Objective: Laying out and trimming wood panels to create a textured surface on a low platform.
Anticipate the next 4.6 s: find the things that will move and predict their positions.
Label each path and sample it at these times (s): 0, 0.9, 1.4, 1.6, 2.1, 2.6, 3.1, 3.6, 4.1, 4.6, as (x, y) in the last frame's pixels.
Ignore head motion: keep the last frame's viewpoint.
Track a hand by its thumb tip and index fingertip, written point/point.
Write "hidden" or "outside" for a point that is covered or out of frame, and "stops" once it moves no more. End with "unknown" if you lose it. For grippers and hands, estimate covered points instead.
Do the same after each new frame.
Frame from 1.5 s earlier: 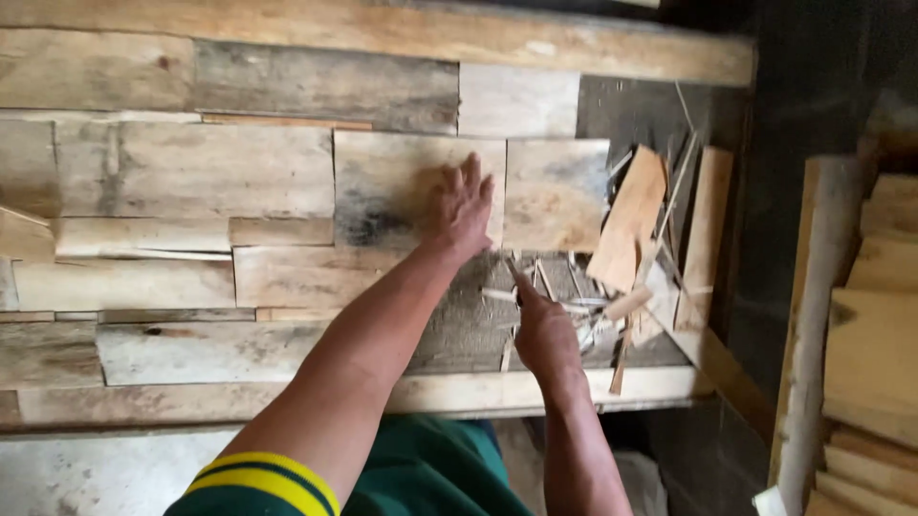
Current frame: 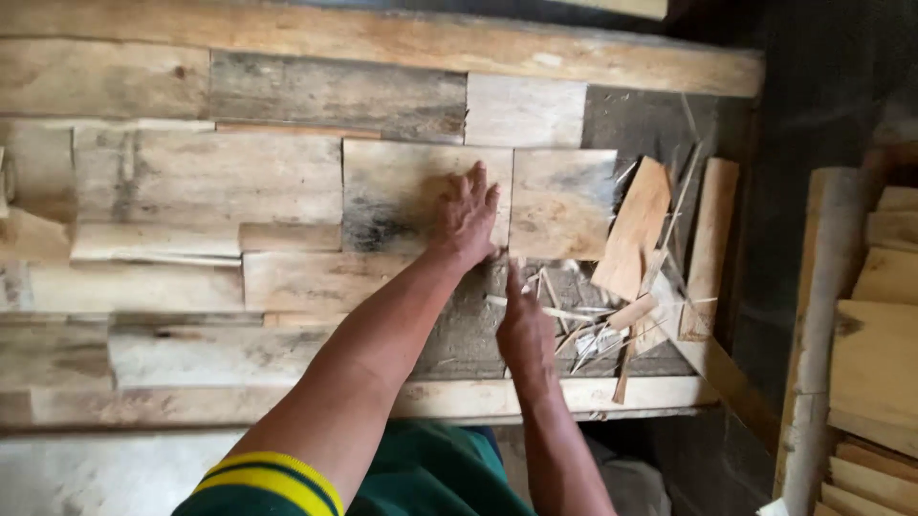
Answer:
red utility knife: (511, 264) (613, 235) (706, 315) (628, 253) (528, 176) (523, 170) (526, 181) (499, 229) (499, 243) (536, 278)
square wood piece with gray stain: (562, 204) (556, 209) (629, 258) stops
left hand: (492, 255)/(494, 180) (486, 263)/(490, 179) (479, 249)/(490, 179) (471, 239)/(475, 180) (463, 197)/(463, 179) (382, 247)/(350, 210) (380, 258)/(363, 208) (362, 225)/(361, 221) (356, 249)/(346, 224) (359, 241)/(360, 213)
right hand: (520, 313)/(514, 261) (594, 252)/(607, 253) (674, 322)/(694, 325) (597, 266)/(609, 264) (503, 199)/(511, 192) (502, 197)/(508, 188) (512, 204)/(523, 196) (497, 253)/(506, 229) (496, 250)/(512, 238) (522, 283)/(535, 276)

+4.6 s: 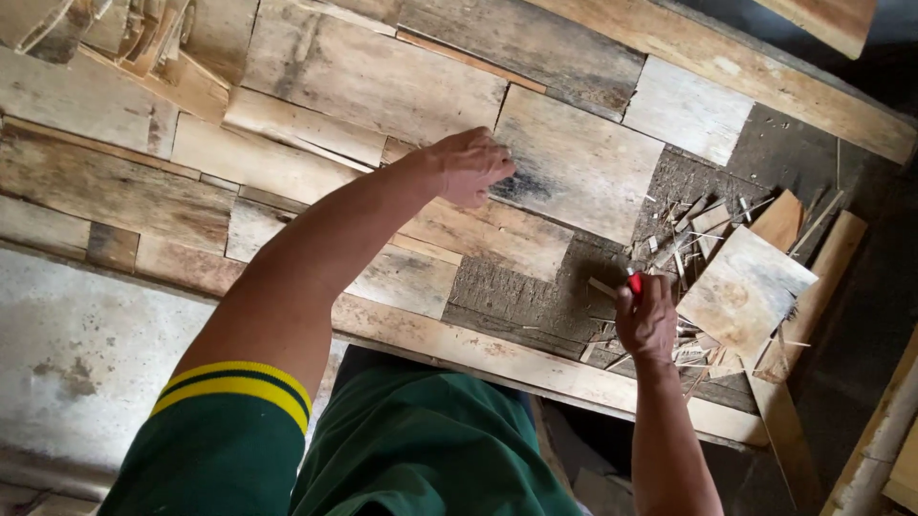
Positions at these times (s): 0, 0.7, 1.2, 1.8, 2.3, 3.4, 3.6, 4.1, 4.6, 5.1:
red utility knife: (634, 282) (576, 203) (562, 204) (583, 192) (564, 208) (518, 171) (517, 170) (516, 170) (513, 171) (513, 163)
rectangular wood panel with dark stain: (575, 165) (570, 149) (561, 146) (560, 143) (557, 149) (559, 144) stops
left hand: (482, 194)/(493, 166) (481, 180)/(474, 158) (483, 202)/(520, 136) (465, 166)/(513, 131) (476, 153)/(518, 132) (480, 192)/(517, 127) (482, 193)/(517, 125) (482, 192)/(517, 121) (479, 191)/(515, 125) (467, 158)/(462, 135)
right hand: (620, 283)/(632, 280) (562, 217)/(576, 199) (558, 204)/(562, 198) (573, 202)/(580, 194) (563, 215)/(564, 208) (523, 185)/(525, 167) stops

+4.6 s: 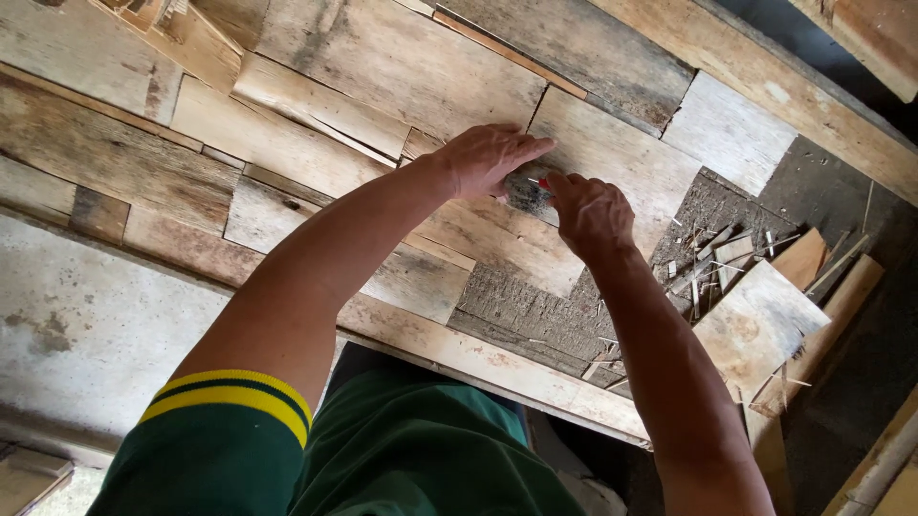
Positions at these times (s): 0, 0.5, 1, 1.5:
red utility knife: (542, 183) (544, 176) (560, 191) (614, 243)
rectangular wood panel with dark stain: (604, 173) (608, 168) (611, 166) (619, 287)
left hand: (501, 198)/(551, 135) (495, 163)/(495, 139) (525, 201)/(527, 190) (583, 203)/(578, 207)
right hand: (547, 199)/(550, 186) (549, 195)/(556, 182) (560, 207)/(565, 195) (613, 273)/(628, 240)

